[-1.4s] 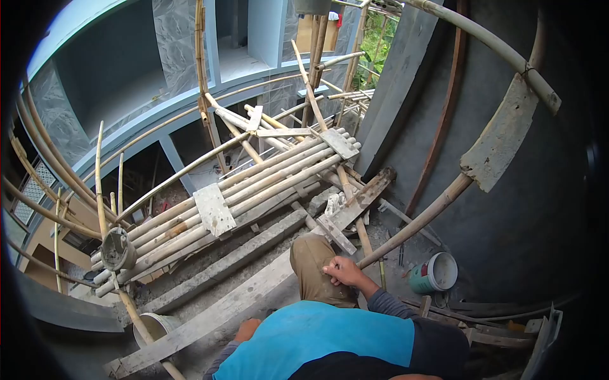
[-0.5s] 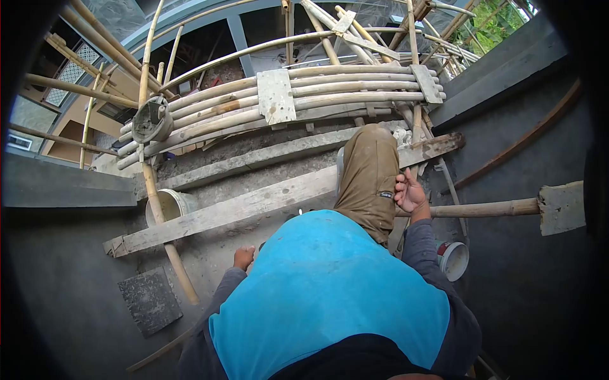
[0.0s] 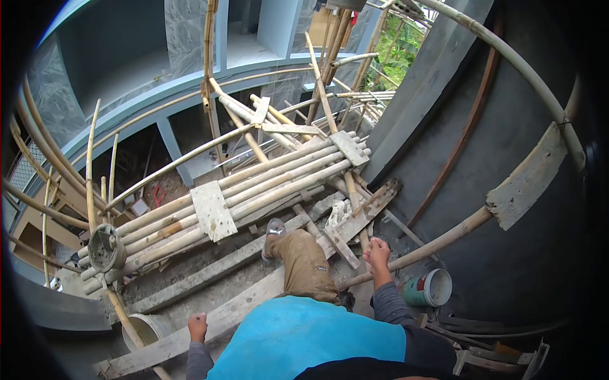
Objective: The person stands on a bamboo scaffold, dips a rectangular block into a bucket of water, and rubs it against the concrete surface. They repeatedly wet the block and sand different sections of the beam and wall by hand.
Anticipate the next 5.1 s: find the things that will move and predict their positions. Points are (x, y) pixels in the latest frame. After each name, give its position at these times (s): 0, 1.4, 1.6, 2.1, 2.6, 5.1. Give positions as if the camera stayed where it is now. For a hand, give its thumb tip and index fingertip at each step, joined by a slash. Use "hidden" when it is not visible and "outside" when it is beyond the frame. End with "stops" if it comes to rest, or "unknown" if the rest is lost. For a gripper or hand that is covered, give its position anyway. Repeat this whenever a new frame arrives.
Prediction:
left hand: (203, 312)/(204, 316) (241, 73)/(237, 76) (284, 16)/(280, 14) outside outside outside
right hand: (372, 236)/(372, 236) (474, 20)/(490, 37) (477, 22)/(493, 38) (504, 53)/(515, 64) (493, 43)/(503, 54) (483, 24)/(493, 37)

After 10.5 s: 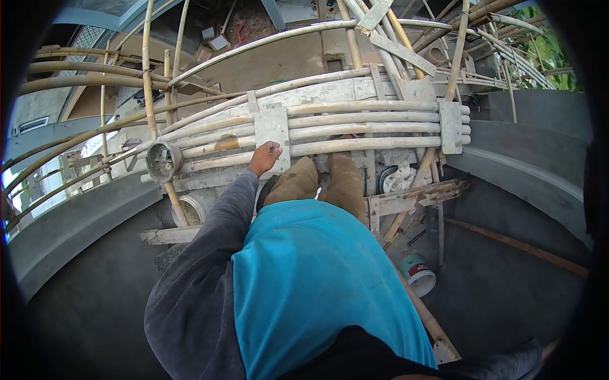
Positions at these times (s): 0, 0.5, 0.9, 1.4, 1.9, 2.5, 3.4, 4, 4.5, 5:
left hand: (279, 148)/(276, 144) (279, 125)/(275, 122) outside unknown

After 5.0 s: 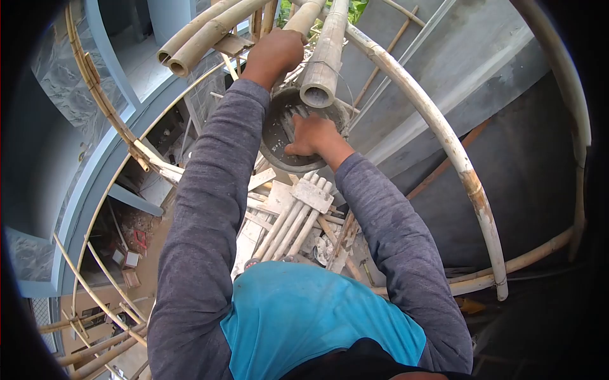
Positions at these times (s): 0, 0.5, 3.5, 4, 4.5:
grey ridged rectangular block: (297, 122) (302, 144) hidden hidden hidden
right hand: (289, 149)/(301, 121) (280, 130)/(291, 128) unknown

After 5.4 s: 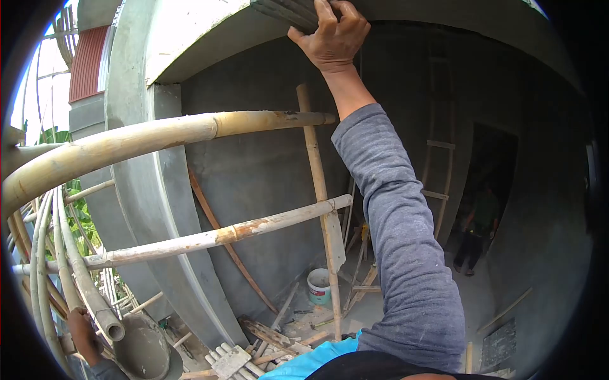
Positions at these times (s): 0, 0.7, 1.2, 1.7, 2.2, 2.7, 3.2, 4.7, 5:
grey ridged rectangular block: (293, 11) (413, 16) (346, 8) (384, 19) (442, 19) (501, 36) (539, 56) (294, 267) (299, 281)
left hand: (82, 314)/(82, 311) (83, 315)/(81, 309) (83, 314)/(81, 309) (83, 316)/(82, 311) (84, 317)/(83, 313) (83, 316)/(82, 313) (82, 314)/(80, 312) (82, 317)/(75, 309) (82, 319)/(69, 304)
right hand: (284, 27)/outside (366, 18)/(425, 28) (329, 10)/(391, 2) (358, 30)/(410, 23) outside/(480, 17) (418, 5)/(479, 36) (519, 35)/(547, 73) (284, 275)/(304, 260) (290, 289)/(310, 274)

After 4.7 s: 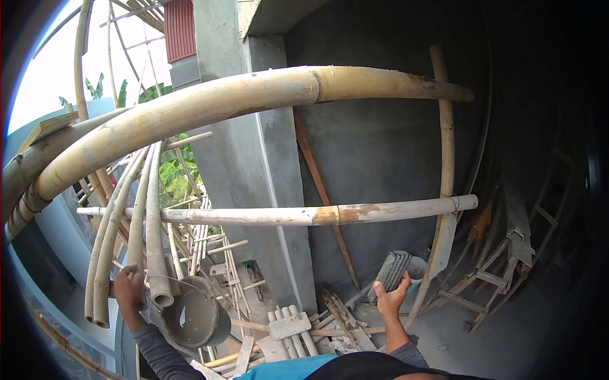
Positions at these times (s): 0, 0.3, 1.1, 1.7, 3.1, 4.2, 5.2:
grey ridged rectangular block: (390, 275) (389, 290) (360, 180) (353, 175) (396, 327) hidden hidden
left hand: (136, 275)/(132, 266) (136, 276)/(126, 261) (137, 276)/(136, 274) (106, 271)/(101, 266) (177, 300)/(171, 298) (145, 264)/(131, 266) (143, 271)/(130, 267)
right hand: (376, 281)/(405, 268) (376, 297)/(405, 285) (356, 177)/(365, 174) (351, 170)/(357, 173) (398, 322)/(396, 321) (366, 356)/(374, 352) (361, 359)/(369, 355)

